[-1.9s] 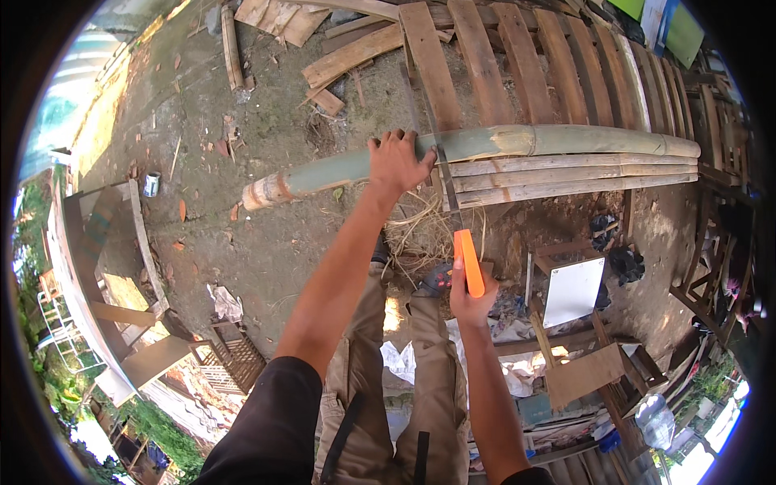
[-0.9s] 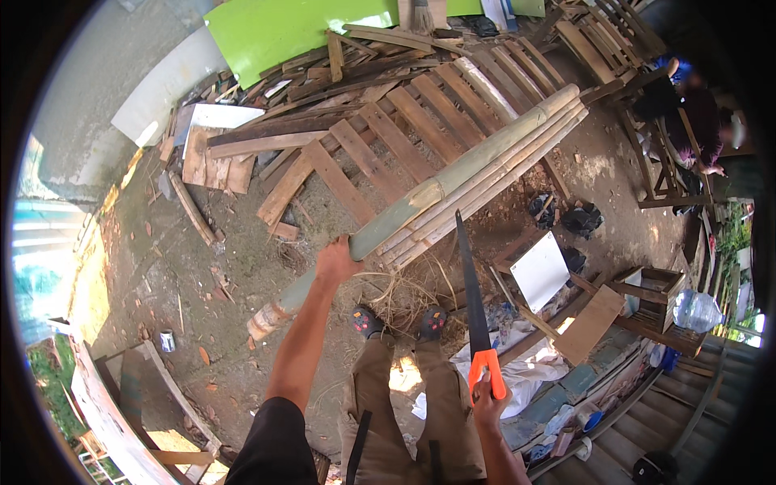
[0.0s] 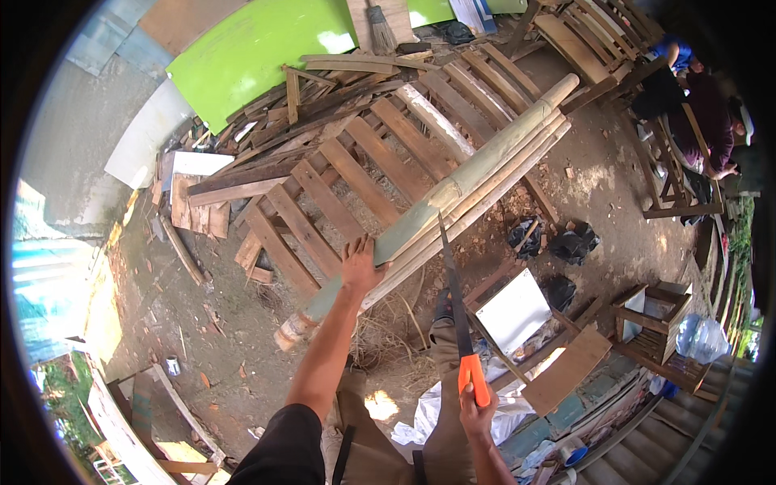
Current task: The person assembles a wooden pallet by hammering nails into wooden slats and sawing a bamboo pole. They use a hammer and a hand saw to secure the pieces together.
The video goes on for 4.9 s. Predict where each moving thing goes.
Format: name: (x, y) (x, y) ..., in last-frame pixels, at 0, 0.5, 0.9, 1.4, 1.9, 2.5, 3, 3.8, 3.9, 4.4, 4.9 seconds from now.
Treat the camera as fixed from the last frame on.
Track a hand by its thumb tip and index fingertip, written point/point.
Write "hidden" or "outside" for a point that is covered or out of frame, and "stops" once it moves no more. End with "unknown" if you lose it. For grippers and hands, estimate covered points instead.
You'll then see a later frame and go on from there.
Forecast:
hand saw with orange handle: (462, 325) (490, 263) (493, 262) (480, 244) (469, 229) (461, 215) (465, 195) (469, 266) (468, 263) (472, 264) (466, 256)
green bamboo pole: (427, 211) (441, 202) (450, 206) (451, 210) (453, 215) (450, 206) (445, 215) (436, 212) stops
left hand: (388, 261)/(371, 235) (410, 253)/(390, 231) (428, 250)/(406, 232) (434, 251)/(410, 234) (438, 251)/(416, 239) (422, 242)/(413, 239) (417, 238)/(411, 233) (416, 228)/(402, 228) (415, 224)/(399, 225) stops
right hand: (471, 381)/(468, 391) (512, 314)/(517, 326) (516, 309)/(523, 319) (505, 289)/(511, 300) (489, 277)/(496, 276) (498, 256)/(499, 254) (508, 258)/(508, 248) (489, 302)/(493, 300) (493, 300)/(494, 295) (491, 299)/(493, 294) (487, 288)/(490, 290)

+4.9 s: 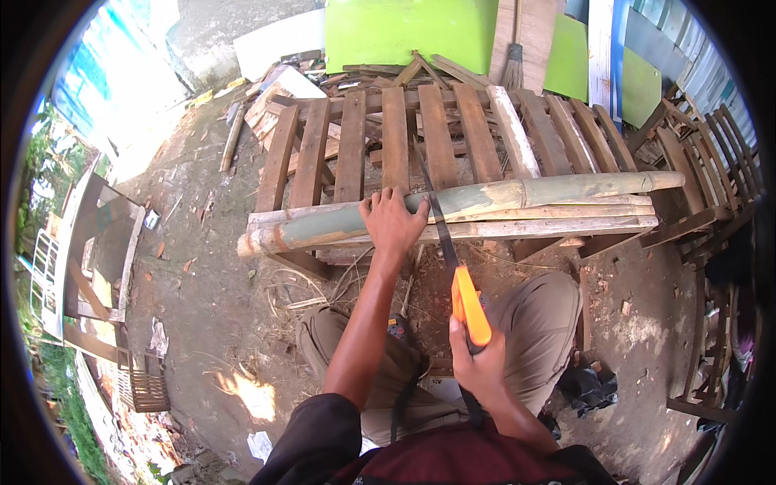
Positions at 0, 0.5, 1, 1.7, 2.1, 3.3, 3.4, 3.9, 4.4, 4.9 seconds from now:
hand saw with orange handle: (449, 251) (444, 232) (438, 216) (437, 192) (443, 215) (452, 250) (438, 194) (433, 178) (519, 255) (562, 247)
green bamboo pole: (458, 200) (458, 201) (457, 203) (459, 201) (457, 201) (458, 202) (459, 201) (462, 201) (475, 197) (523, 190)
left hand: (424, 199)/(402, 195) (408, 191)/(403, 195) (406, 191)/(402, 198) (408, 191)/(403, 198) (406, 192)/(402, 197) (404, 192)/(400, 197) (407, 190)/(403, 196) (405, 191)/(401, 196) (426, 217)/(398, 191) (481, 212)/(454, 185)
right hand: (450, 321)/(452, 330) (447, 298)/(447, 311) (441, 280)/(443, 298) (444, 263)/(443, 273) (448, 288)/(447, 299) (456, 311)/(455, 316) (445, 263)/(445, 273) (433, 232)/(437, 247) (505, 324)/(508, 329) (541, 315)/(547, 313)

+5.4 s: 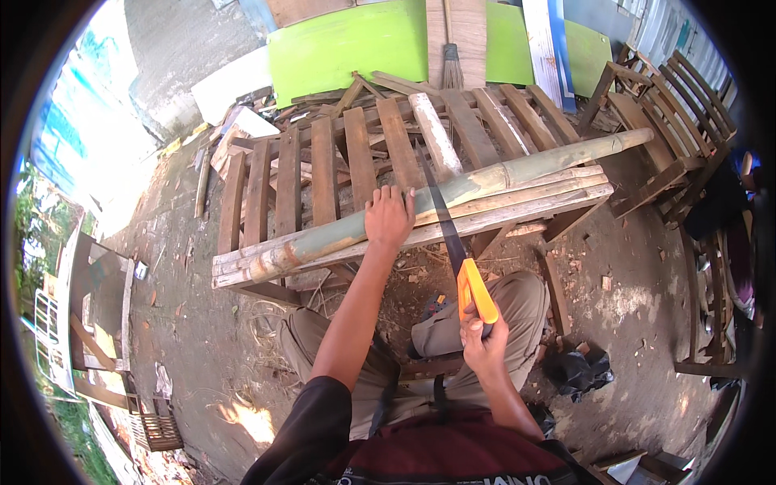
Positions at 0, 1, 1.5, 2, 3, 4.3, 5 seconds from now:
hand saw with orange handle: (453, 245) (441, 275) (442, 267) (431, 258) (416, 222) (431, 253) (401, 212)
green bamboo pole: (439, 196) (424, 210) (425, 209) (428, 207) (429, 205) (421, 206) (421, 208)
left hand: (412, 194)/(397, 197) (386, 207)/(377, 210) (384, 207)/(375, 211) (382, 207)/(374, 211) (385, 203)/(377, 208) (378, 208)/(369, 211) (377, 205)/(370, 210)
right hand: (470, 316)/(467, 312) (457, 338)/(458, 345) (460, 335)/(460, 339) (448, 314)/(448, 318) (432, 283)/(435, 296) (460, 323)/(461, 331) (421, 265)/(427, 276)

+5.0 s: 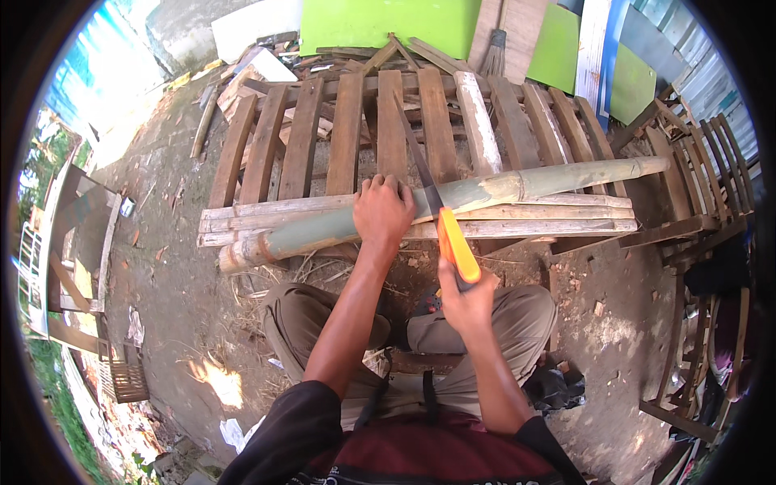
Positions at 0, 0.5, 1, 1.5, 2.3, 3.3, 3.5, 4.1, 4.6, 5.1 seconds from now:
hand saw with orange handle: (434, 200) (439, 220) (450, 247) (458, 263) (437, 195) (455, 256) (455, 238) (437, 176) (430, 176) (436, 198)
right hand: (445, 266)/(447, 278) (451, 287)/(452, 293) (460, 313)/(460, 321) (469, 330)/(465, 339) (451, 269)/(451, 283) (463, 325)/(463, 328) (468, 316)/(466, 322) (448, 245)/(449, 259) (439, 242)/(442, 260) (446, 271)/(449, 283)

